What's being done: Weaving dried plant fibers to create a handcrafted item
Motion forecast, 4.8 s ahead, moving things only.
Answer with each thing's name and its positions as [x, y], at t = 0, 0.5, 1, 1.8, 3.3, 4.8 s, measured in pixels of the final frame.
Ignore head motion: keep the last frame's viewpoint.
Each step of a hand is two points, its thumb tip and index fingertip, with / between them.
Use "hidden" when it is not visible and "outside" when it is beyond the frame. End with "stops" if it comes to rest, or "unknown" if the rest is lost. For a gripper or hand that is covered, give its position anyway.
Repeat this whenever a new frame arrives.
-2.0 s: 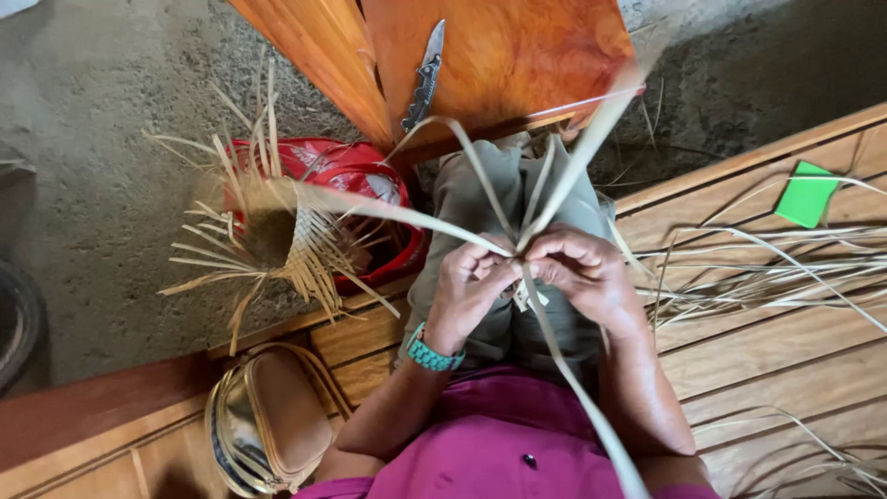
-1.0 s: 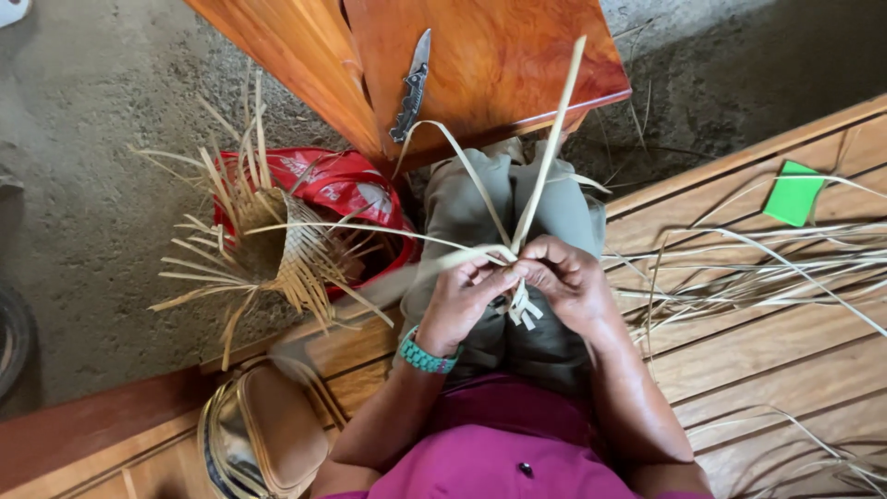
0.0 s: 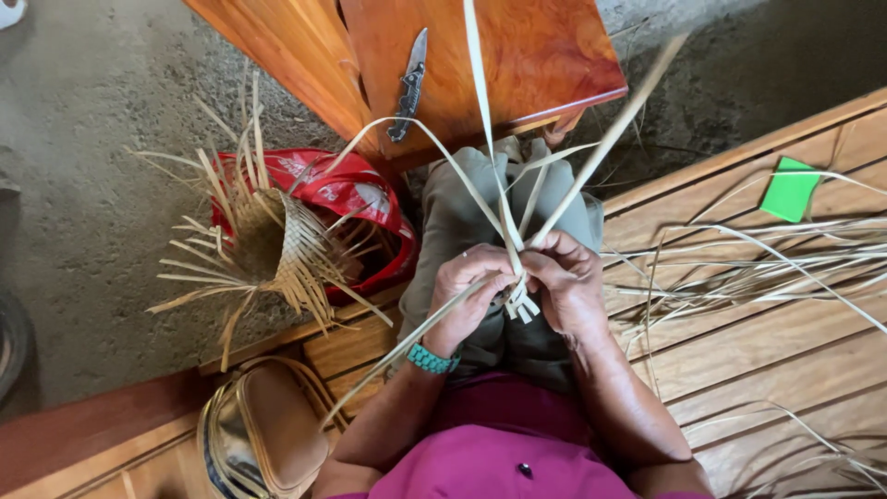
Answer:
small braid of dried fiber strips: [520, 272] [517, 270] [513, 268] [510, 272] [493, 285] [503, 277]
left hand: [516, 274]/[516, 270] [505, 264]/[509, 261] [507, 257]/[508, 237] [492, 250]/[500, 253] [480, 270]/[482, 267] [492, 270]/[495, 262]
right hand: [521, 259]/[527, 257] [507, 271]/[509, 253] [512, 263]/[512, 256] [525, 253]/[523, 253] [519, 257]/[511, 252] [511, 266]/[500, 260]

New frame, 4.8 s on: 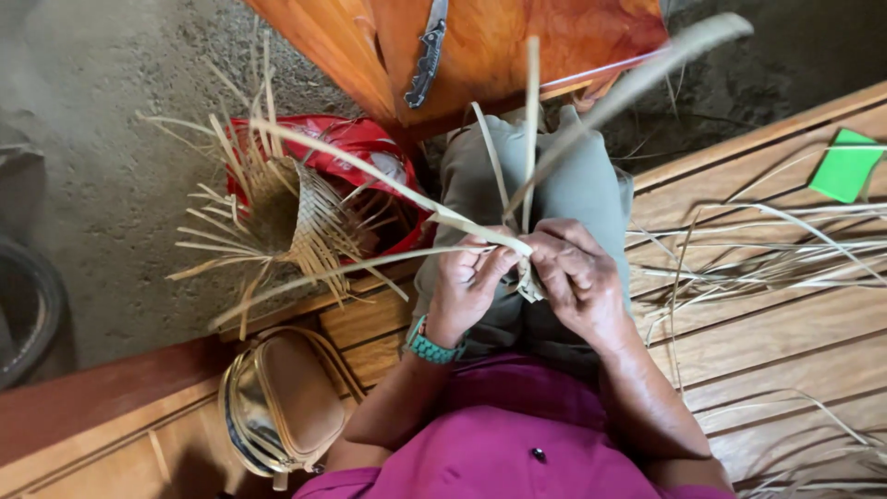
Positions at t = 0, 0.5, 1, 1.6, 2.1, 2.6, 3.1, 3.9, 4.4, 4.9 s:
small braid of dried fiber strips: [524, 261] [515, 256] [519, 259] [530, 266] [535, 266] [533, 267] [533, 265] [528, 266] [532, 267] [532, 277]
left hand: [512, 252]/[516, 244] [503, 246]/[508, 235] [517, 249]/[520, 244] [530, 251]/[534, 246] [523, 263]/[531, 272] [521, 264]/[522, 268] [523, 261]/[525, 258] [525, 255]/[521, 255] [523, 266]/[521, 254] [536, 270]/[547, 268]
right hand: [533, 250]/[521, 243] [519, 260]/[514, 240] [536, 252]/[523, 231] [537, 244]/[532, 244] [549, 243]/[544, 242] [538, 273]/[540, 263] [538, 262]/[539, 260] [547, 258]/[537, 261] [537, 264]/[539, 257] [541, 248]/[537, 251]

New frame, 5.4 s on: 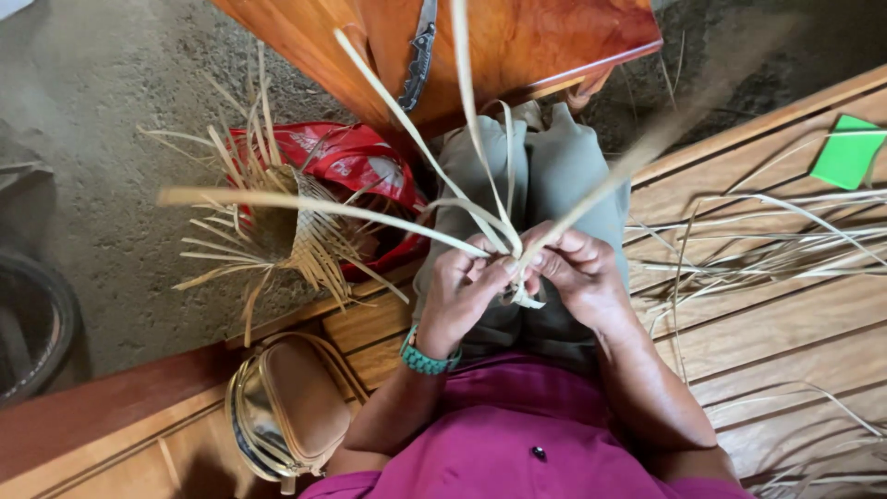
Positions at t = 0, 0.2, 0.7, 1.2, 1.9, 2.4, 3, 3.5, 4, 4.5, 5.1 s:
small braid of dried fiber strips: [518, 269] [517, 263] [521, 262] [517, 268] [509, 254] [522, 272] [526, 272] [521, 267] [512, 262] [478, 251] [456, 238]
left hand: [519, 264]/[518, 264] [515, 256]/[514, 258] [524, 260]/[517, 256] [511, 257]/[513, 246] [507, 248]/[506, 232] [513, 248]/[519, 244] [514, 248]/[517, 243] [510, 257]/[510, 238] [502, 282]/[488, 276] [497, 273]/[486, 251] [461, 246]/[464, 230]
right hand: [529, 253]/[521, 251] [529, 254]/[522, 256] [523, 249]/[520, 253] [522, 254]/[522, 256] [513, 264]/[514, 247] [518, 254]/[518, 242] [530, 251]/[529, 255] [530, 249]/[524, 254] [515, 247]/[516, 254] [484, 262]/[488, 254] [486, 278]/[460, 244]

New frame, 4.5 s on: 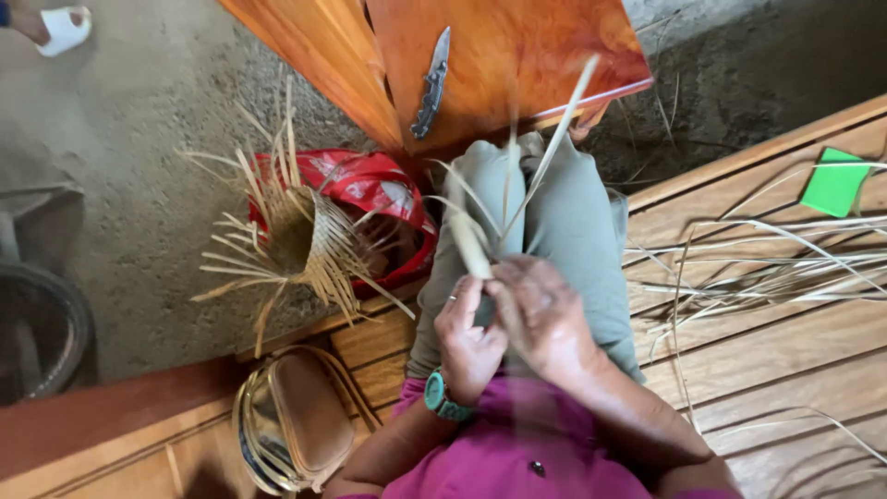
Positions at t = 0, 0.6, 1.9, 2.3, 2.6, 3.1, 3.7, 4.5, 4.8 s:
small braid of dried fiber strips: [484, 272] [463, 260] [489, 272] [491, 276] stops
left hand: [502, 294]/[491, 272] [468, 269]/[472, 254] [466, 256]/[479, 268] [471, 270]/[473, 259] [482, 277]/[484, 251] [475, 274]/[471, 261] [473, 269]/[468, 258] [480, 280]/[476, 266] [482, 277]/[476, 269]
right hand: [488, 281]/[493, 273] [491, 296]/[468, 265] [500, 253]/[500, 271] [497, 254]/[499, 269] [491, 261]/[495, 273] [488, 264]/[494, 278] [491, 270]/[491, 263] stops

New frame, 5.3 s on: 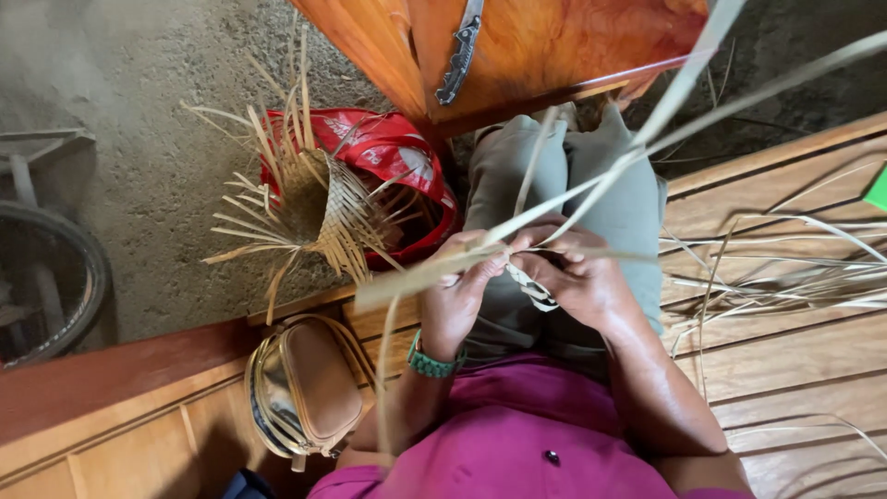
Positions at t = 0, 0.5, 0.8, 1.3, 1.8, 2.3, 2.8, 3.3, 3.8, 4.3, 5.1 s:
small braid of dried fiber strips: [511, 263] [513, 264] [514, 265] [518, 263] [523, 264] [519, 265] [516, 268] [518, 272] [522, 277] [521, 274] [495, 239]
left hand: [504, 254]/[496, 240] [502, 251]/[497, 241] [503, 256]/[504, 242] [508, 256]/[511, 253] [510, 251]/[511, 249] [507, 249]/[506, 239] [508, 259]/[507, 245] [504, 253]/[498, 232] [519, 274]/[496, 219] [512, 264]/[490, 222] [518, 271]/[517, 255]
right hand: [510, 264]/[511, 254] [522, 255]/[516, 247] [516, 249]/[516, 248] [526, 236]/[517, 243] [527, 239]/[521, 236] [541, 251]/[531, 250] [524, 264]/[524, 258] [523, 291]/[521, 245] [533, 250]/[530, 246] [547, 248]/[542, 255] [514, 274]/[499, 264]

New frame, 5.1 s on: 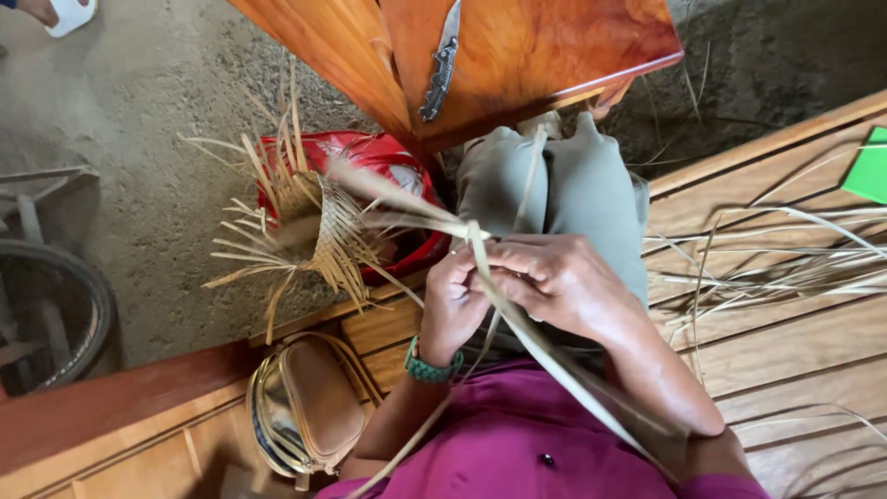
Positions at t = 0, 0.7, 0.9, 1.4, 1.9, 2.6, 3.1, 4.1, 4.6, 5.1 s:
small braid of dried fiber strips: [480, 244] [510, 270] [508, 270] [507, 275] [508, 260] [532, 257] [540, 219] [507, 202] [561, 214] [571, 201]
left hand: [505, 275]/[503, 259] [494, 253]/[493, 246] [498, 253]/[496, 245] [495, 252]/[500, 241] [496, 250]/[496, 237] [403, 232]/[412, 220] [545, 226]/[533, 212] [501, 190]/[507, 193] [550, 206]/[554, 210] [563, 200]/[564, 200]
right hand: [497, 277]/[483, 268] [534, 229]/[518, 230] [637, 170]/[618, 178] [510, 267]/[498, 254] [520, 272]/[532, 239] [537, 236]/[534, 236] [545, 225]/[545, 230] [512, 244]/[512, 213] [558, 245]/[569, 235] [583, 247]/[579, 245]

